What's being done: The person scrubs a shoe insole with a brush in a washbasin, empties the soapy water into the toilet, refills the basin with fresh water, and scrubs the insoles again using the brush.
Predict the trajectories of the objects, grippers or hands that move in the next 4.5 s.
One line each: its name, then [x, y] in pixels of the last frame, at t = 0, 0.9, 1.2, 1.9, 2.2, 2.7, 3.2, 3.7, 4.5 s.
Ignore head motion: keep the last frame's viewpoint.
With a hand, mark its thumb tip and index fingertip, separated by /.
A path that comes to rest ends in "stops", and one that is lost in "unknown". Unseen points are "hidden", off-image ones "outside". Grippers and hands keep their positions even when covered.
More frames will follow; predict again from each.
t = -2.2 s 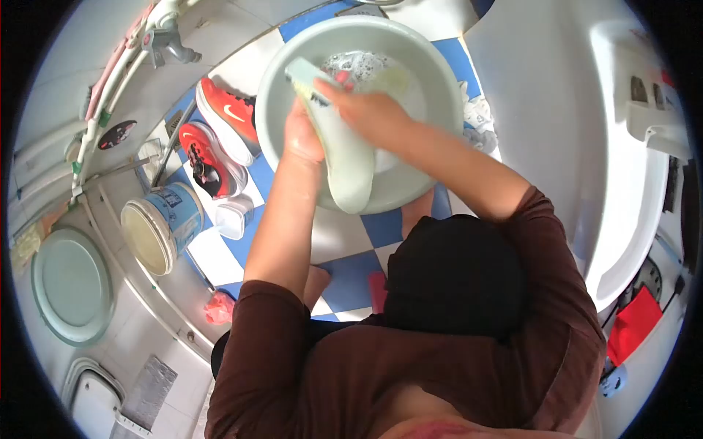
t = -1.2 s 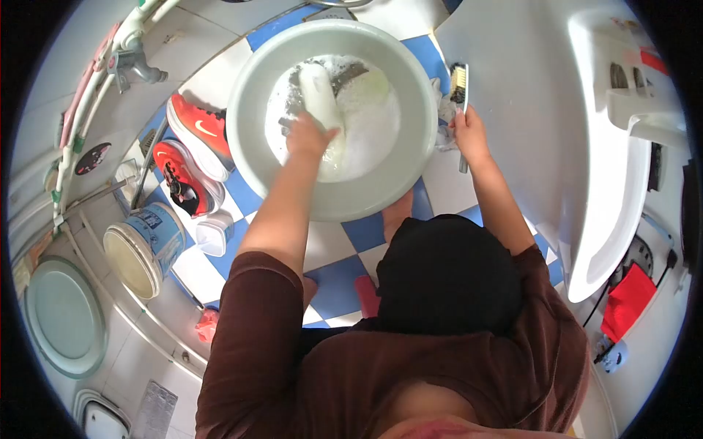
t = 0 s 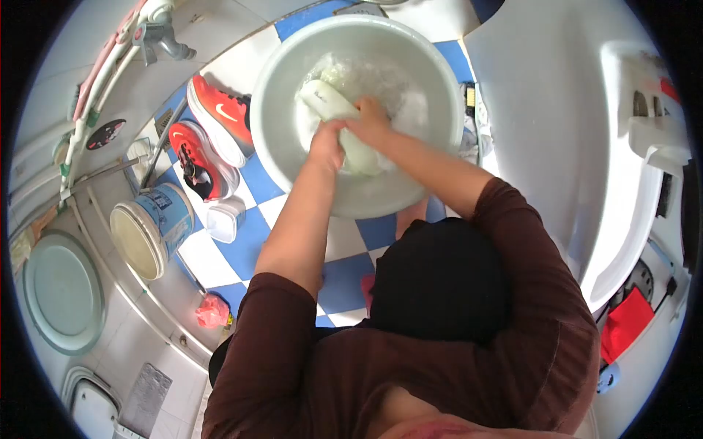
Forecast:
light green shoe insole: [342, 127] [356, 116] [340, 85] [337, 104] [343, 114] [342, 125] [314, 104] [353, 129] [332, 113]
light green shoe insole: [344, 119] [357, 118] [337, 87] [330, 104] [338, 114] [337, 126] [301, 97] [353, 132] [330, 113]
left hand: [341, 120]/[339, 113] [355, 136]/[344, 128] [326, 112]/[331, 124] [320, 93]/[305, 102] [327, 106]/[335, 107] [333, 116]/[332, 129] [295, 84]/[320, 91] [343, 124]/[341, 134] [312, 100]/[321, 106]
right hand: [342, 127]/[353, 108] [341, 98]/[358, 84] [347, 66]/[343, 72] [342, 85]/[364, 67] [336, 95]/[351, 89] [341, 100]/[351, 90] [300, 99]/[312, 85] [345, 107]/[356, 92] [326, 89]/[340, 86]

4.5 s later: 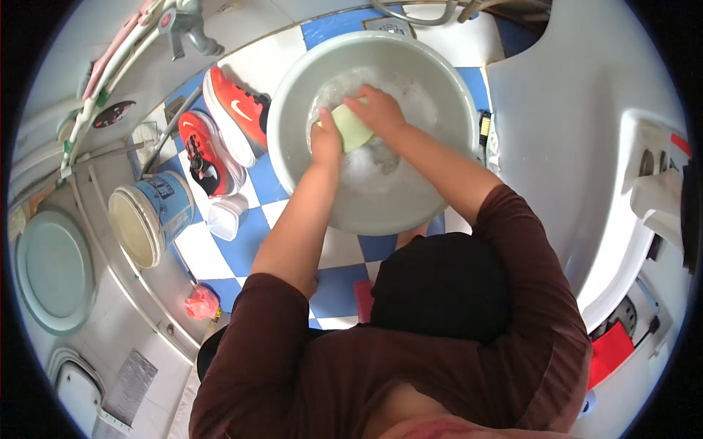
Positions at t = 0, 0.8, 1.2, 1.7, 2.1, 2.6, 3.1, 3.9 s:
pale green plastic washbasin: [373, 132] [373, 132] [373, 132] [369, 131] [373, 127] [370, 117] [484, 324] [616, 359]
light green shoe insole: [350, 126] [366, 150] [379, 171] [242, 170] [282, 199] stops
light green shoe insole: [353, 131] [369, 157] [383, 177] [246, 190] [259, 206] [273, 222] stops
left hand: [332, 111]/[338, 117] [358, 125]/[375, 124] [367, 151]/[372, 150] [214, 188]/[218, 181] [288, 176]/[280, 177] [240, 174]/[241, 171] outside/[262, 413] [594, 362]/[592, 354]
right hand: [348, 102]/[361, 100] [356, 146]/[355, 126] [380, 156]/[372, 148] [441, 123]/[456, 101] [461, 146]/[467, 132] [516, 151]/[511, 127] [615, 387]/[616, 369] unknown

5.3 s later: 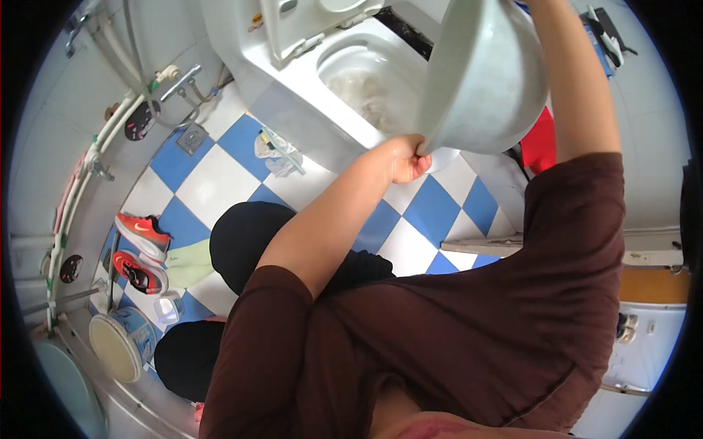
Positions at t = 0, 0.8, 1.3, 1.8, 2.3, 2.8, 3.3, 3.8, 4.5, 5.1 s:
pale green plastic washbasin: hidden [188, 123] [170, 168] [189, 196] [174, 183] stops

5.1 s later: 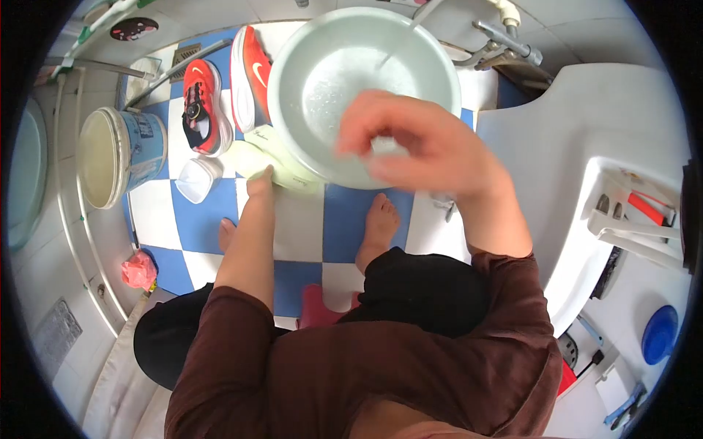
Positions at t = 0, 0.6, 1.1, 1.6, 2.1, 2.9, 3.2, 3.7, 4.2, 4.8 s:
long-handled scrub brush: [453, 205] [453, 205] [453, 205] [453, 205] [464, 170] [465, 160] stops
light green shoe insole: [282, 155] [282, 155] [282, 155] [282, 155] [288, 180] [368, 126] [371, 94] [362, 82] [364, 81] [348, 102]
light green shoe insole: [259, 166] [269, 168] [269, 168] [271, 170] [264, 181] [338, 106] [362, 91] [349, 88] [351, 86] [342, 107]
left hand: [269, 166]/[262, 173] [265, 166]/[261, 171] [277, 156]/[276, 162] [277, 153]/[277, 154] [264, 171]/[265, 173] [336, 114]/[314, 88] [345, 120]/[329, 115] [330, 108]/[329, 108] [332, 106]/[336, 106] [329, 99]/[339, 100]
right hand: [374, 170]/[346, 151] [486, 360]/[457, 403] [480, 341]/[453, 386] [527, 107]/[520, 101] [461, 174]/[471, 166] [366, 135]/[372, 99] [360, 96]/[374, 66] [349, 111]/[343, 83] [362, 110]/[347, 87] [351, 119]/[347, 96]

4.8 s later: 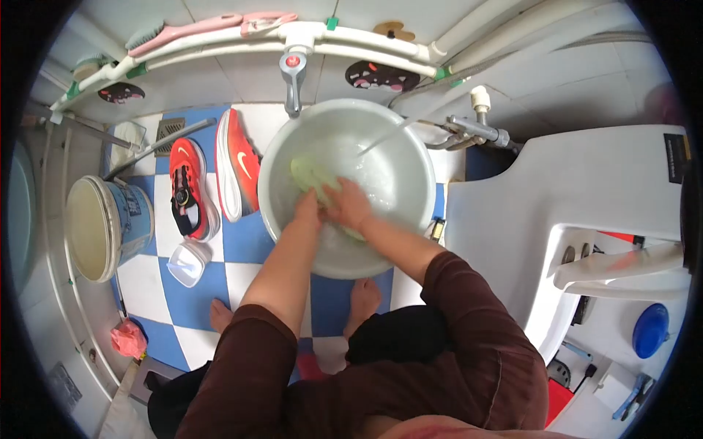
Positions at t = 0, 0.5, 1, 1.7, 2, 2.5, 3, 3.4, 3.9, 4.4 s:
light green shoe insole: [332, 198] [345, 178] [346, 179] [341, 186] [348, 172] [313, 195] [325, 234] [363, 260] [361, 238] [359, 217]
light green shoe insole: [325, 200] [336, 180] [331, 180] [340, 189] [346, 175] [307, 197] [321, 229] [360, 257] [360, 237] [359, 217]
left hand: [310, 186]/[319, 186] [314, 189]/[318, 196] [313, 189]/[317, 191] [316, 196]/[313, 197] [312, 198]/[311, 202] [328, 204]/[315, 203] [323, 212]/[331, 205] [350, 242]/[375, 231] [335, 225]/[318, 209] [331, 194]/[343, 200]
right hand: [332, 208]/[328, 185] [335, 190]/[348, 161] [338, 198]/[337, 174] [329, 191]/[340, 163] [335, 185]/[336, 159] [334, 216]/[342, 194] [348, 244]/[336, 210] [326, 243]/[378, 176] [329, 184]/[361, 155] [359, 172]/[350, 181]

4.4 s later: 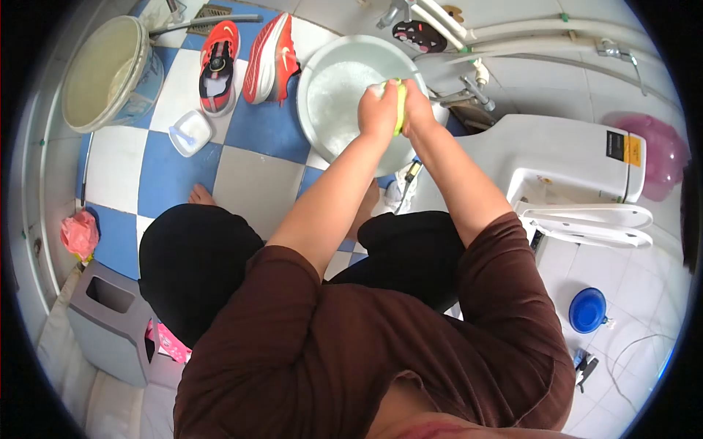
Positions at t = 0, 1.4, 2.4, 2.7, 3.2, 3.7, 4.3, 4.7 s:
light green shoe insole: [399, 108] [375, 113] [340, 121] [358, 114] [391, 85] [381, 77] [355, 109] [356, 102]
light green shoe insole: [395, 110] [352, 94] [332, 107] [348, 106] [349, 102] [365, 106] [353, 115] [353, 106]
left hand: [392, 81]/[391, 92] [334, 110]/[328, 115] [331, 116]/[330, 119] [345, 112]/[345, 107] [347, 107]/[333, 95] [348, 94]/[352, 94] [334, 97]/[342, 103] [335, 101]/[339, 106]
right hand: [404, 81]/[391, 87] [348, 115]/[357, 99] [342, 117]/[349, 107] [367, 109]/[368, 106] [396, 85]/[394, 76] [388, 91]/[381, 84] [368, 108]/[357, 107] [364, 91]/[359, 93]

